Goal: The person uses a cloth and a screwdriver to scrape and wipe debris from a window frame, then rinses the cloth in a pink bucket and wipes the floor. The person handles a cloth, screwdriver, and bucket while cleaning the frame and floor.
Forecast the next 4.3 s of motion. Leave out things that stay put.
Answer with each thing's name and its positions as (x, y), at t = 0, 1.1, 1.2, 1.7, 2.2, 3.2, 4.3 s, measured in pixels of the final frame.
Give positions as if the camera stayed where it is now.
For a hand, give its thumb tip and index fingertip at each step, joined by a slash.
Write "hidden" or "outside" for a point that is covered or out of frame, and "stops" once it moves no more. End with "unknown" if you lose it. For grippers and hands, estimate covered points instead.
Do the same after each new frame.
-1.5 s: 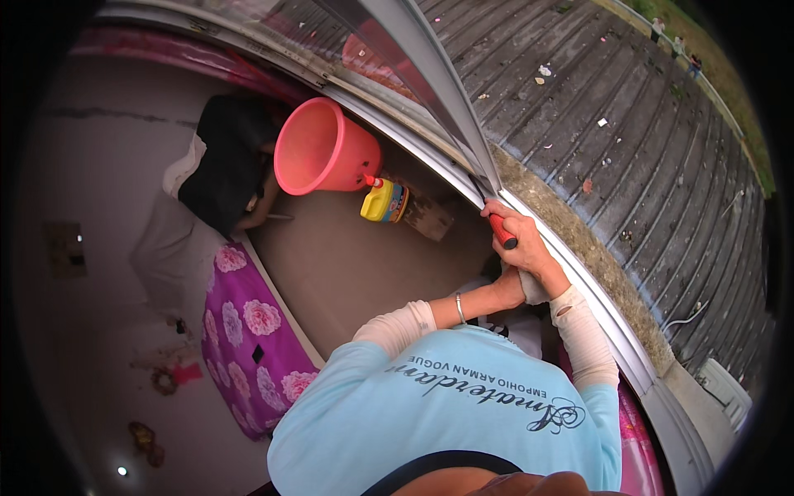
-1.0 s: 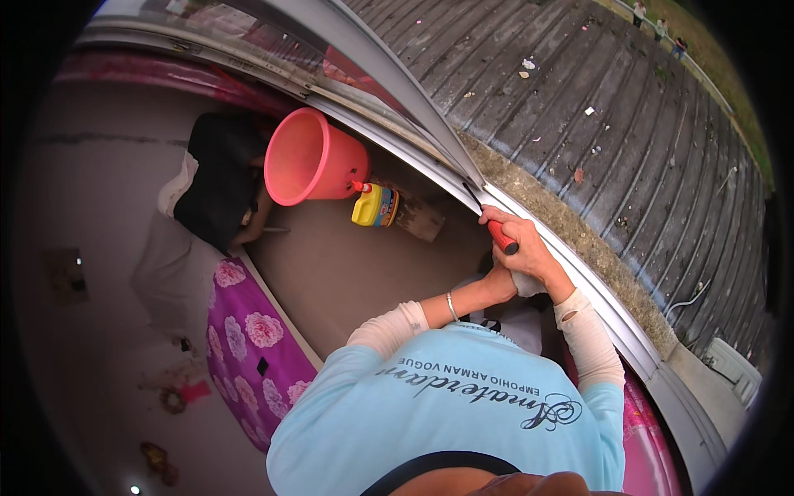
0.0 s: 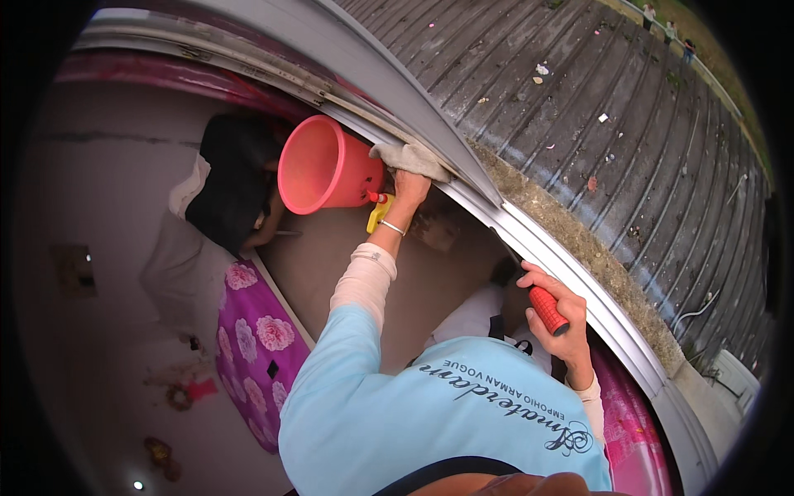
beige cleaning cloth: (412, 159) (610, 316) (600, 276) (573, 136) (521, 99) (515, 142) (506, 140)
red-handled screwdriver: (542, 303) (681, 429) (679, 417) (643, 291) (596, 207) (533, 187) (518, 185)
left hand: (433, 165)/(424, 151) (622, 280)/(633, 278) (621, 243)/(630, 235) (564, 84)/(561, 68) (498, 87)/(487, 68) (499, 143)/(484, 120) (495, 139)/(469, 108)
right hand: (531, 310)/(549, 315) (677, 419)/(681, 404) (678, 395)/(677, 398) (634, 286)/(636, 273) (591, 199)/(590, 207) (524, 193)/(516, 186) (505, 186)/(503, 182)

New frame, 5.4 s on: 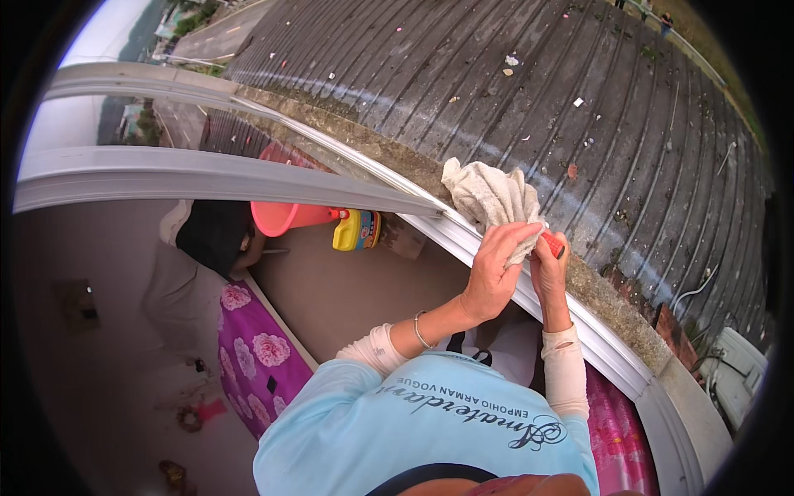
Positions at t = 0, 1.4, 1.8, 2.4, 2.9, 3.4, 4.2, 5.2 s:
beige cleaning cloth: (493, 201) (563, 314) (564, 195) (500, 188) (519, 198) (525, 196) (523, 230) (638, 206)
red-handled screwdriver: (551, 243) (620, 345) (580, 317) (484, 289) (506, 320) (480, 294) (565, 363) (724, 209)
left hand: (514, 260)/(537, 227) (558, 318)/(583, 308) (537, 137)/(575, 119) (500, 150)/(532, 140) (518, 158)/(552, 154) (525, 140)/(562, 132) (527, 188)/(569, 184) (597, 152)/(590, 142)
right hand: (538, 236)/(542, 239) (611, 341)/(607, 331) (567, 312)/(580, 325) (483, 301)/(488, 302) (500, 328)/(505, 327) (474, 300)/(484, 306) (558, 358)/(563, 364) (723, 208)/(725, 216)

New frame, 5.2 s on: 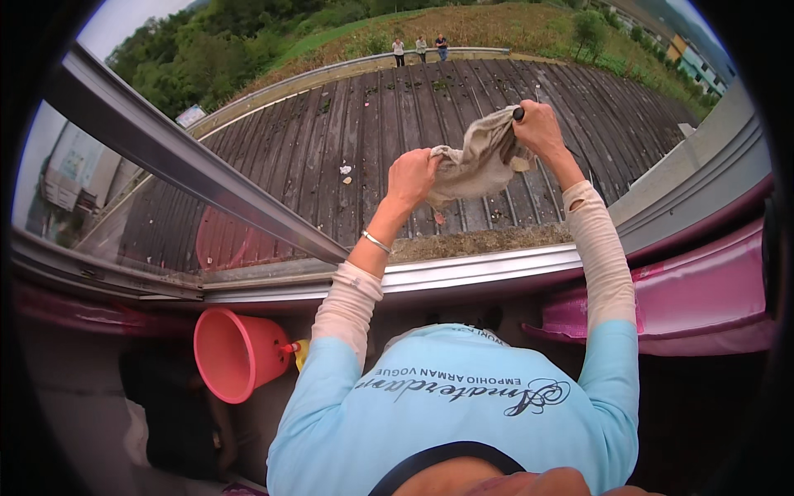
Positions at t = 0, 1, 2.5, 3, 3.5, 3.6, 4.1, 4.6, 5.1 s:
beige cleaning cloth: (478, 161) (521, 310) (443, 296) (514, 292) (580, 295) (586, 285) (487, 278) (461, 318) (555, 310)
red-handled screwdriver: (519, 114) (607, 291) (480, 312) (550, 312) (604, 311) (612, 309) (558, 311) (499, 332) (576, 322)
left hand: (437, 155)/(430, 155) (453, 300)/(480, 299) (412, 279)/(412, 275) (487, 270)/(490, 265) (588, 248)/(588, 250) (587, 238)/(588, 240) (436, 259)/(444, 253) (432, 291)/(427, 287) (560, 274)/(557, 269)
right hand: (517, 114)/(522, 116) (588, 288)/(600, 295) (474, 316)/(483, 315) (538, 312)/(537, 311) (588, 305)/(592, 313) (593, 303)/(595, 309) (537, 314)/(534, 308) (489, 337)/(491, 331) (559, 325)/(560, 321)

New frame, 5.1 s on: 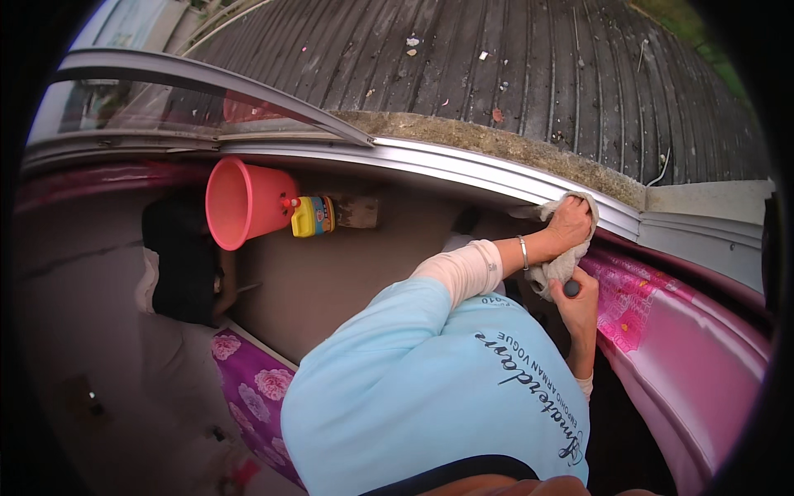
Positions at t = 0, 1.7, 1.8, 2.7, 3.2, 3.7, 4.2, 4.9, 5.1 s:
beige cleaning cloth: (561, 260) (551, 228) (540, 223) (478, 213) (568, 257) (605, 252) (576, 247) (596, 242) (595, 241)
red-handled screwdriver: (572, 289) (577, 278) (574, 278) (512, 261) (575, 304) (583, 308) (552, 310) (590, 295) (590, 291)
left hand: (587, 225)/(586, 217) (544, 178)/(542, 179) (527, 169)/(529, 170) (442, 170)/(441, 164) (590, 219)/(590, 214) (628, 203)/(629, 202) (609, 195)/(617, 191) (610, 208)/(609, 203) (612, 213)/(607, 208)
right hand: (552, 279)/(555, 275) (550, 268)/(550, 257) (549, 268)/(549, 256) (496, 254)/(498, 242) (561, 284)/(566, 279) (573, 288)/(575, 294) (546, 292)/(550, 299) (586, 277)/(590, 272) (587, 272)/(591, 268)

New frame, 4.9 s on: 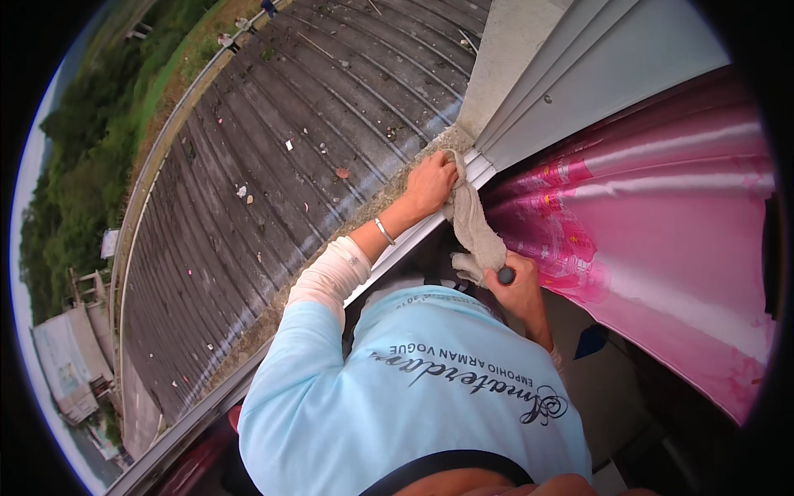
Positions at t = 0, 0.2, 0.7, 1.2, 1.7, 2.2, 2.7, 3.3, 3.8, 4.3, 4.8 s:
beige cleaning cloth: (471, 223) (471, 221) (475, 216) (456, 222) (473, 241) (467, 231) (446, 215) (457, 226) (458, 229) (443, 204) (461, 241)
red-handled screwdriver: (505, 275) (502, 273) (500, 269) (485, 281) (498, 283) (496, 276) (481, 279) (485, 276) (485, 271) (482, 278) (491, 286)
left hand: (455, 175)/(452, 171) (462, 175)/(456, 174) (482, 159)/(483, 163) (442, 176)/(441, 165) (486, 177)/(485, 163) (476, 166)/(469, 164) (425, 158)/(414, 146) (458, 177)/(483, 166) (466, 179)/(472, 171) (406, 162)/(404, 147) (488, 182)/(494, 174)
right hand: (487, 271)/(487, 261) (484, 266)/(485, 256) (477, 263)/(482, 250) (465, 278)/(468, 268) (478, 278)/(481, 268) (477, 272)/(477, 260) (458, 278)/(458, 267) (464, 272)/(467, 263) (464, 267)/(466, 257) (462, 275)/(461, 265) (468, 283)/(475, 276)

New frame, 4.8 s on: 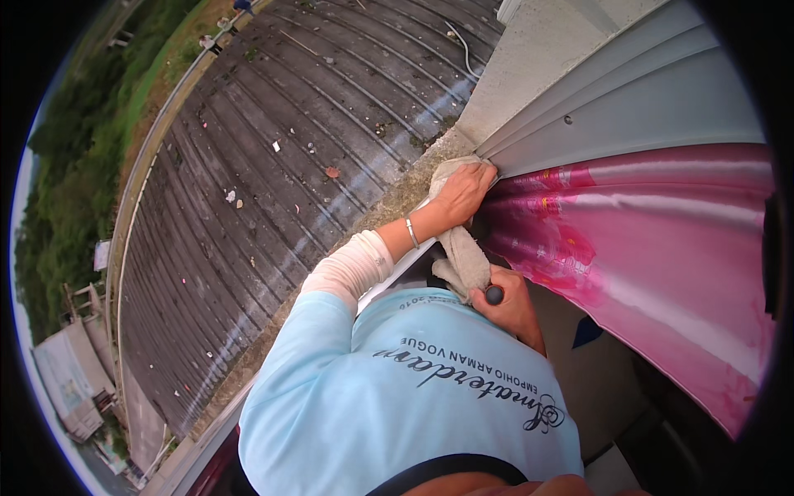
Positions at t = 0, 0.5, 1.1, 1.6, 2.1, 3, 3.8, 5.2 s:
beige cleaning cloth: (462, 248) (460, 247) (466, 254) (438, 209) (460, 262) (407, 224) (467, 236) (360, 446)
red-handled screwdriver: (494, 295) (497, 301) (495, 303) (470, 297) (490, 301) (464, 299) (486, 279) (434, 357)
left hand: (486, 185)/(492, 177) (474, 173)/(471, 160) (495, 186)/(498, 171) (395, 153)/(403, 128) (501, 191)/(502, 182) (363, 161)/(356, 150) (476, 200)/(489, 172) (372, 473)/(359, 455)
right hand: (471, 293)/(478, 285) (476, 299)/(479, 289) (471, 301)/(477, 294) (454, 297)/(452, 287) (470, 299)/(470, 286) (442, 301)/(449, 295) (468, 277)/(471, 269) (421, 372)/(424, 358)

